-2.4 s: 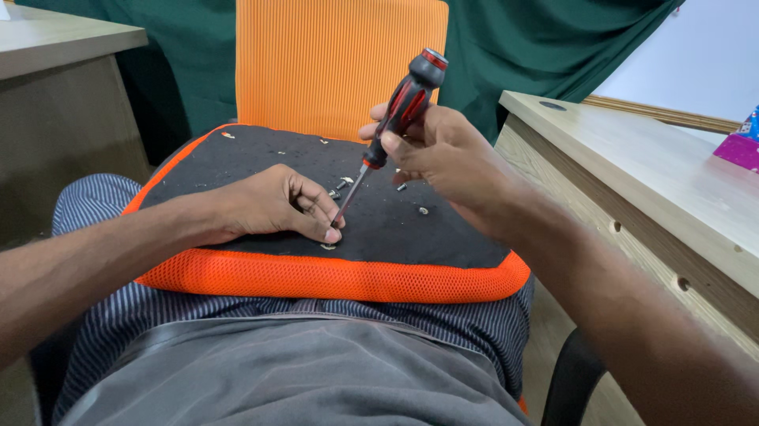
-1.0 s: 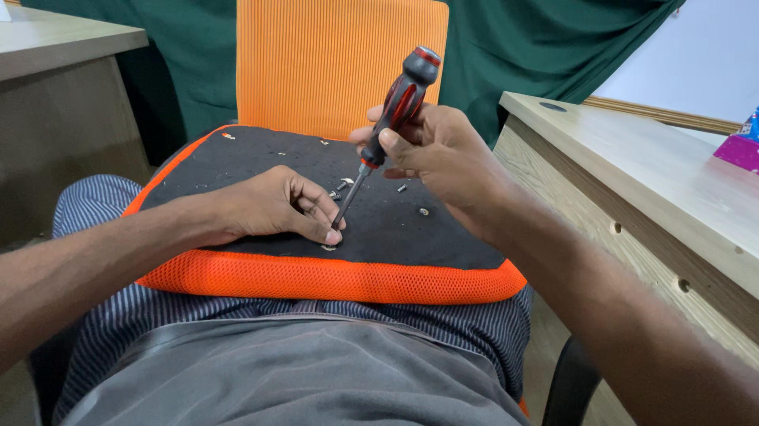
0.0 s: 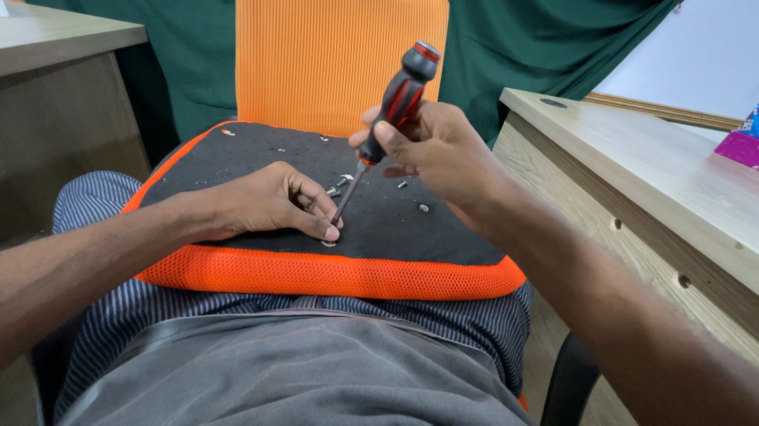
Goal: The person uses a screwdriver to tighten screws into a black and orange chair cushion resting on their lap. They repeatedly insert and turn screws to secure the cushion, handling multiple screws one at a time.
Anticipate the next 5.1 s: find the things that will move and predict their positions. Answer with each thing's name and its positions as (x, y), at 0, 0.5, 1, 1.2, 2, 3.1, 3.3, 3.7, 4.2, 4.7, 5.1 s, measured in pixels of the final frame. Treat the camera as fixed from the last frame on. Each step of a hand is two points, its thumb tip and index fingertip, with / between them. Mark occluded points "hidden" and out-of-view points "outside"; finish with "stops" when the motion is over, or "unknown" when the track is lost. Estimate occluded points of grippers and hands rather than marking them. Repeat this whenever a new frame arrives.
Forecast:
right hand: (375, 122)/(365, 119) (366, 120)/(363, 120) (371, 117)/(366, 128) (372, 135)/(388, 148) (371, 122)/(369, 127) (374, 134)/(382, 133) (374, 127)/(374, 117) (369, 132)/(364, 113) (379, 139)/(370, 106) (381, 126)/(369, 120) (381, 127)/(372, 118)

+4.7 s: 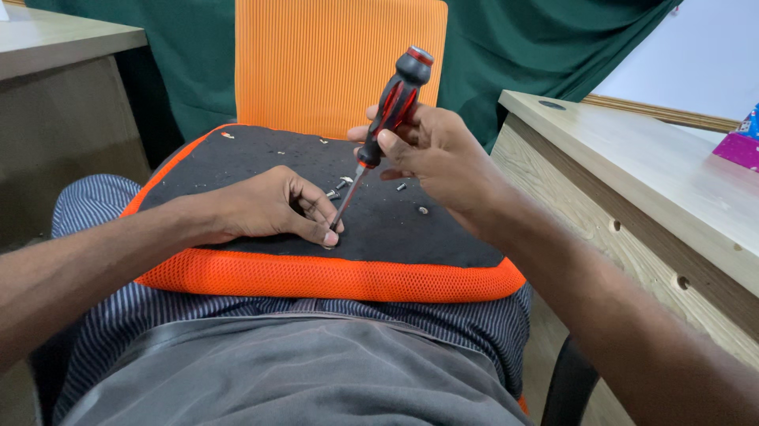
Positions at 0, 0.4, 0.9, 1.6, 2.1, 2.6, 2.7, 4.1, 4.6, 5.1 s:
right hand: (380, 128)/(368, 122) (381, 129)/(371, 120) (375, 135)/(372, 118) (371, 138)/(382, 125) (376, 140)/(385, 136) (380, 126)/(379, 123) (378, 131)/(373, 119) (380, 126)/(377, 120) (379, 126)/(382, 108) (381, 124)/(383, 112)

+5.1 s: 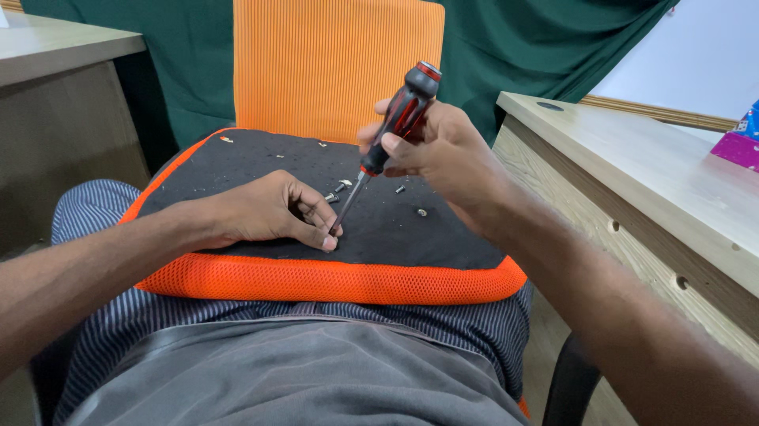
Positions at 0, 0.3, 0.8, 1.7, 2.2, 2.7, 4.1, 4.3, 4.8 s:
right hand: (378, 127)/(380, 116) (369, 138)/(397, 142) (370, 135)/(390, 139) (375, 131)/(391, 138) (357, 146)/(391, 142) (366, 141)/(390, 147) (372, 142)/(382, 128) (370, 134)/(379, 136) (377, 134)/(380, 131)

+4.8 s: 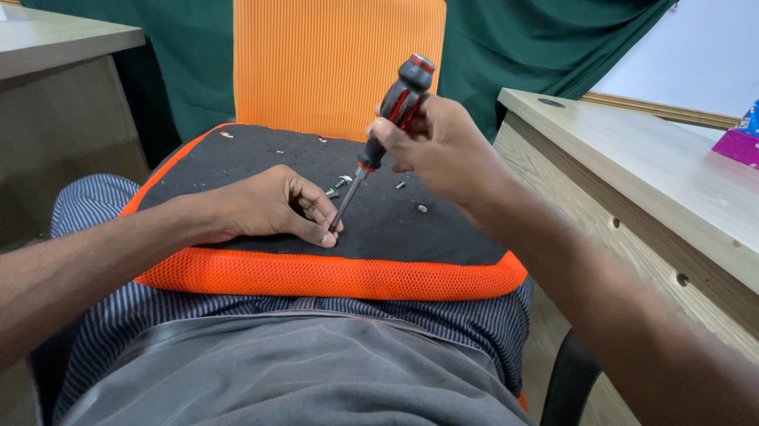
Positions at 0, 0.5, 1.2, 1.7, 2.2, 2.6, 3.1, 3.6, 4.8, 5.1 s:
right hand: (376, 128)/(380, 126) (376, 130)/(370, 112) (366, 140)/(386, 134) (368, 136)/(389, 140) (366, 128)/(374, 141) (370, 145)/(395, 146) (368, 137)/(382, 140) (377, 131)/(375, 120) (371, 138)/(388, 134) (367, 144)/(380, 132)

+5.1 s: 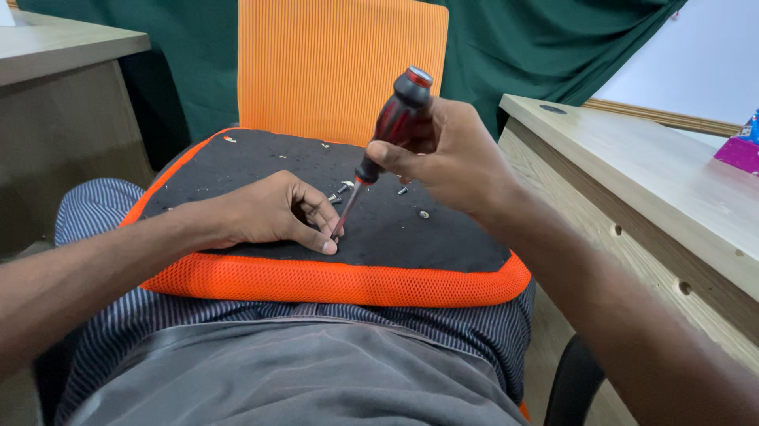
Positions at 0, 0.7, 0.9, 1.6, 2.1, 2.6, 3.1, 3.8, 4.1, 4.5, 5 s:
right hand: (371, 151)/(383, 138) (379, 136)/(381, 125) (379, 148)/(394, 139) (377, 150)/(378, 124) (379, 140)/(379, 127) (375, 147)/(386, 137) (370, 145)/(383, 135) (383, 137)/(371, 127) (386, 144)/(397, 141) (386, 149)/(399, 143) (379, 138)/(386, 132)

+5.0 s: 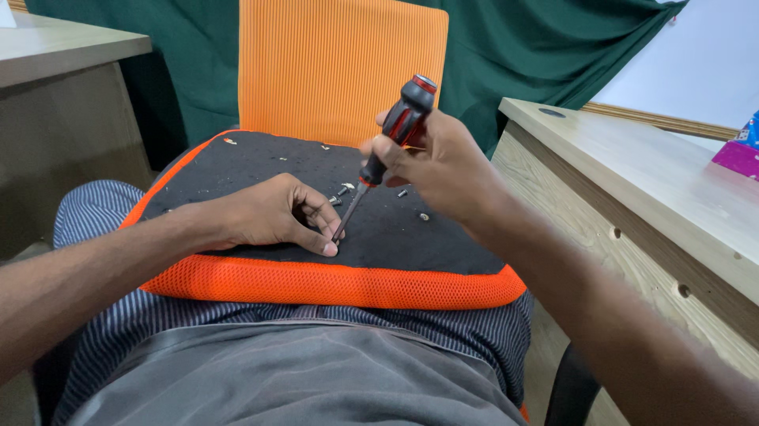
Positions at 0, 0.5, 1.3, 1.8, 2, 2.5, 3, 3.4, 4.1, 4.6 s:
red and black screwdriver: (385, 147) (384, 146) (375, 144) (381, 147) (380, 145) (377, 147) (379, 146) (363, 139) (368, 144) (378, 144)
right hand: (378, 140)/(385, 134) (374, 134)/(377, 121) (356, 157)/(390, 153) (364, 154)/(384, 148) (369, 135)/(370, 138) (373, 147)/(364, 126) (369, 129)/(369, 140) (345, 125)/(347, 134) (359, 153)/(374, 144) (371, 147)/(381, 140)

